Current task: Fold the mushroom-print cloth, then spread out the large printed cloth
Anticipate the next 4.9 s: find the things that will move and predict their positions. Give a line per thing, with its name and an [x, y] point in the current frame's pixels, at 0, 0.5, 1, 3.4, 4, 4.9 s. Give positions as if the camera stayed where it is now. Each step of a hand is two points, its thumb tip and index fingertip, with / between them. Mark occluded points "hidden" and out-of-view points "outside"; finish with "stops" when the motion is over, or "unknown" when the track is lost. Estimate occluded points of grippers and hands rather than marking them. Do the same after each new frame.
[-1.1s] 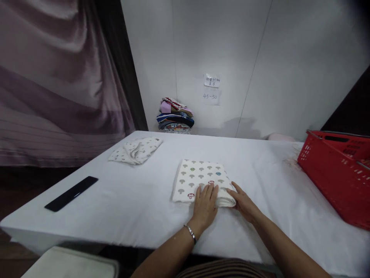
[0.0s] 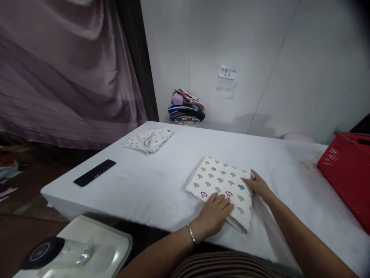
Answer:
white mushroom-print cloth: [221, 188] [222, 187] [221, 183] [221, 188] [210, 122] [205, 168]
left hand: [228, 217]/[235, 208] [193, 186]/[190, 184] [189, 183]/[187, 188] [202, 180]/[201, 176] [192, 122]/[194, 116] [200, 195]/[204, 185]
right hand: [243, 178]/[250, 170] [208, 194]/[206, 179] [199, 205]/[195, 187] [214, 160]/[206, 150] [232, 118]/[228, 110] [234, 188]/[225, 181]

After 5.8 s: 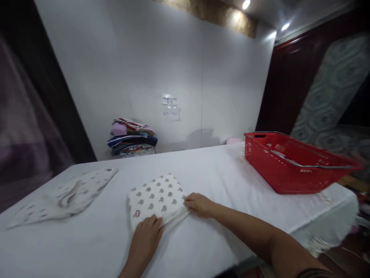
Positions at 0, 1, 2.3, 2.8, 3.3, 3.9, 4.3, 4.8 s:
left hand: [159, 228]/[165, 225] [162, 226]/[164, 225] [164, 229]/[163, 232] [166, 227]/[165, 229] [168, 226]/[165, 231] [169, 225]/[168, 227] [168, 223]/[168, 227] [167, 229]/[168, 230]
right hand: [190, 211]/[184, 210] [191, 207]/[189, 206] [181, 213]/[177, 215] [180, 211]/[180, 216] [183, 212]/[182, 216] [182, 210]/[184, 214] [184, 210]/[184, 214] [183, 214]/[181, 216]

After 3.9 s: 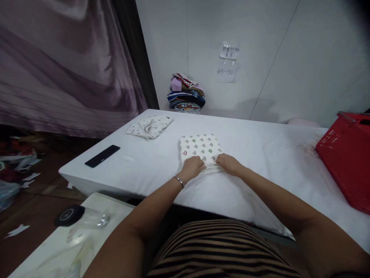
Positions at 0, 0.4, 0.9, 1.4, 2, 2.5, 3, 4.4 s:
left hand: [205, 166]/[203, 167] [204, 165]/[203, 167] [202, 168]/[203, 170] [202, 171]/[200, 171] [202, 164]/[200, 165] [201, 167]/[202, 160] [198, 162]/[197, 154] [205, 165]/[200, 155]
right hand: [217, 162]/[217, 165] [218, 163]/[217, 166] [217, 165]/[215, 166] [218, 167]/[215, 168] [218, 168]/[214, 168] [202, 167]/[198, 157] [204, 173]/[200, 162] [195, 139]/[199, 133]

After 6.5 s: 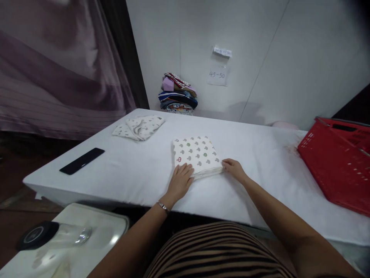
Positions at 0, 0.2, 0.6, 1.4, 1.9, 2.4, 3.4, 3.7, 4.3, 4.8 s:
left hand: [192, 177]/[195, 170] [195, 176]/[198, 170] [200, 174]/[203, 170] [194, 166]/[194, 161] [193, 167]/[193, 161] [196, 168]/[196, 161] [202, 176]/[202, 164] [203, 178]/[202, 164] [201, 192]/[197, 174] [202, 194]/[197, 173]
right hand: [223, 163]/[221, 163] [223, 164]/[225, 170] [220, 163]/[223, 169] [221, 168]/[220, 164] [224, 169]/[223, 168] [224, 169]/[222, 168] [210, 164]/[208, 151] [202, 168]/[205, 158] [184, 160]/[186, 149] [173, 158]/[173, 151]

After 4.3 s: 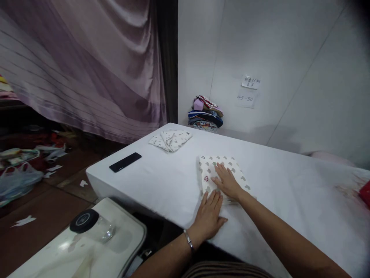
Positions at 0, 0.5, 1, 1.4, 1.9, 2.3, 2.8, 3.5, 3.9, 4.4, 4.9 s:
white mushroom-print cloth: [223, 178] [222, 175] [220, 175] [220, 177] [222, 177] [223, 177] [234, 183] [237, 179] [240, 179] [239, 181] [236, 179]
left hand: [228, 220]/[224, 197] [230, 222]/[224, 196] [230, 223]/[224, 196] [228, 222]/[224, 197] [221, 208]/[221, 192] [205, 181]/[203, 176] [216, 187]/[214, 185] [205, 172]/[207, 164] [223, 173]/[223, 167] [222, 173]/[222, 167] [244, 193]/[243, 188]
right hand: [212, 178]/[214, 167] [200, 174]/[200, 166] [199, 164]/[199, 159] [225, 166]/[226, 161] [242, 172]/[245, 170] [241, 177]/[242, 182] [258, 178]/[259, 179] [222, 208]/[220, 187] [223, 211]/[219, 188] [248, 217]/[242, 198] [273, 186]/[269, 188]

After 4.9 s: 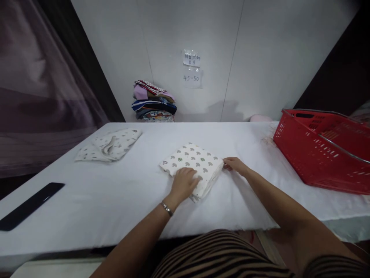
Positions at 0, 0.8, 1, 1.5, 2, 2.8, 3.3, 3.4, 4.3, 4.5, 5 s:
left hand: [198, 178]/[197, 174] [209, 184]/[207, 181] [207, 181]/[207, 182] [205, 179]/[205, 182] [210, 180]/[207, 178] [208, 178]/[207, 179] [209, 179]/[208, 180] [209, 180]/[208, 180] [209, 176]/[208, 179] [208, 175]/[207, 179] [211, 177]/[208, 177]
right hand: [223, 159]/[221, 162] [221, 162]/[218, 161] [221, 167]/[216, 167] [219, 169]/[214, 168] [219, 169]/[214, 169] [219, 172]/[212, 170] [216, 168]/[212, 168] [217, 168]/[213, 169] stops

